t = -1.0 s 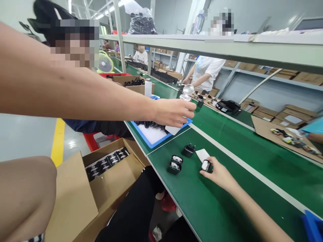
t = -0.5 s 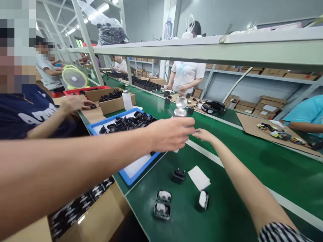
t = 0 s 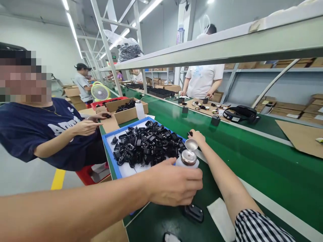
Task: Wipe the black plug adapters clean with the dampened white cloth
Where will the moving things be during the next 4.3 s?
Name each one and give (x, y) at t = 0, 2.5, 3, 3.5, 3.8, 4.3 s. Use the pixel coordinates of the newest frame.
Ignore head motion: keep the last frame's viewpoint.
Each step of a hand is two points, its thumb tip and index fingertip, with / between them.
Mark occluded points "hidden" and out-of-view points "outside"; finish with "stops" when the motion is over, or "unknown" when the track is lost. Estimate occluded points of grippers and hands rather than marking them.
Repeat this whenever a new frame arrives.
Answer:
white cloth: (221, 218) (221, 218) (221, 218) (221, 218) (221, 218) (238, 212)
black adapter body: (191, 134) hidden hidden outside stops
left hand: (184, 158)/(198, 170) (58, 131)/(60, 129) (68, 153)/(72, 154) (118, 232)/(124, 241) outside outside/(173, 231)

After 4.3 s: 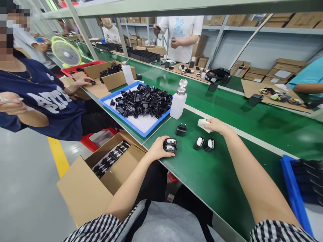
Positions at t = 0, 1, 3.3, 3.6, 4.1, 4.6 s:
white cloth: (204, 125) (209, 139) (200, 130) stops
black adapter body: (170, 149) (176, 143) stops
black adapter body: (199, 143) (204, 145) hidden (186, 166) (175, 154) (175, 147)
black adapter body: (209, 145) (210, 147) hidden (193, 170) (182, 159) (180, 154)
left hand: (174, 155)/(171, 139) (213, 152)/(212, 143) (191, 179)/(198, 158) (176, 173)/(165, 139) (179, 168)/(168, 138) (176, 163)/(169, 132)
right hand: (204, 128)/(202, 126) (213, 142)/(207, 135) (202, 142)/(199, 137) (201, 173)/(192, 148) (182, 163)/(180, 151) (187, 152)/(184, 140)

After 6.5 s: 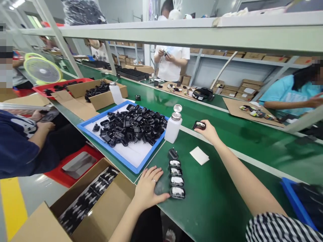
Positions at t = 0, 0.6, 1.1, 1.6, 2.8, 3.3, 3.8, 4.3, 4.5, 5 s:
white cloth: (199, 155) (199, 155) (204, 155) (202, 202) hidden hidden hidden (213, 194) stops
black adapter body with yellow part: (199, 126) (200, 192) (204, 195) hidden hidden hidden (180, 203) stops
black pronged adapter cap: hidden hidden hidden hidden hidden hidden (123, 141) (167, 153) (173, 153) (177, 150)
left hand: (168, 194)/(163, 171) (195, 222)/(196, 214) (204, 212)/(199, 186) (205, 198)/(194, 180) unknown
right hand: (195, 130)/(198, 124) (200, 198)/(197, 179) (203, 158)/(202, 155) (206, 209)/(195, 189) unknown

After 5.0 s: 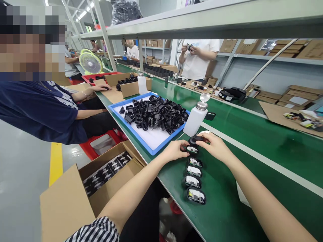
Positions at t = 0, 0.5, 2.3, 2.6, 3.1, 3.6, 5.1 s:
black pronged adapter cap: (199, 139) (192, 148) (199, 148) (195, 149) (191, 144) stops
black pronged adapter cap: hidden hidden hidden hidden (144, 125) (201, 153) (192, 155)
right hand: (197, 141)/(195, 139) (193, 150)/(190, 146) (197, 154)/(193, 154) (196, 154)/(193, 153) (203, 149)/(201, 145) (202, 156)/(198, 145) (193, 157)/(192, 153)

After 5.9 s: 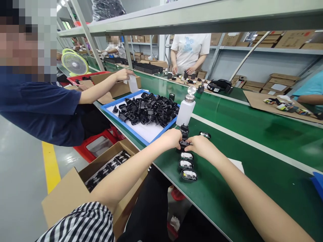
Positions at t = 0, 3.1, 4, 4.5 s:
black adapter with prongs: (184, 128) (299, 98) outside outside
black adapter body: (184, 135) (310, 116) outside outside
black adapter body: (184, 147) (308, 133) outside outside
black pronged adapter cap: (184, 132) (312, 106) outside outside
black pronged adapter cap: (184, 143) (305, 123) outside outside
left hand: (179, 148)/(180, 145) outside/(306, 80) unknown
right hand: (186, 149)/(186, 147) (284, 99)/(258, 97) outside outside

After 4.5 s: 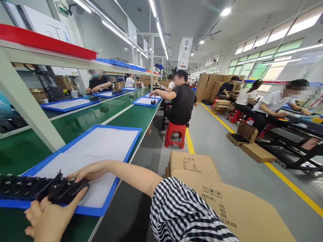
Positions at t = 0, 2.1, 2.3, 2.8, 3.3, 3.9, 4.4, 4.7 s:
black adapter with prongs: (57, 186) (86, 169) hidden hidden hidden hidden hidden hidden
black adapter body: (66, 193) (94, 169) hidden hidden hidden hidden hidden hidden
black adapter body: (76, 192) (101, 170) hidden hidden hidden hidden hidden hidden
black pronged adapter cap: (66, 187) (93, 166) hidden hidden hidden hidden hidden hidden
black pronged adapter cap: (76, 186) (101, 166) hidden hidden hidden hidden hidden hidden

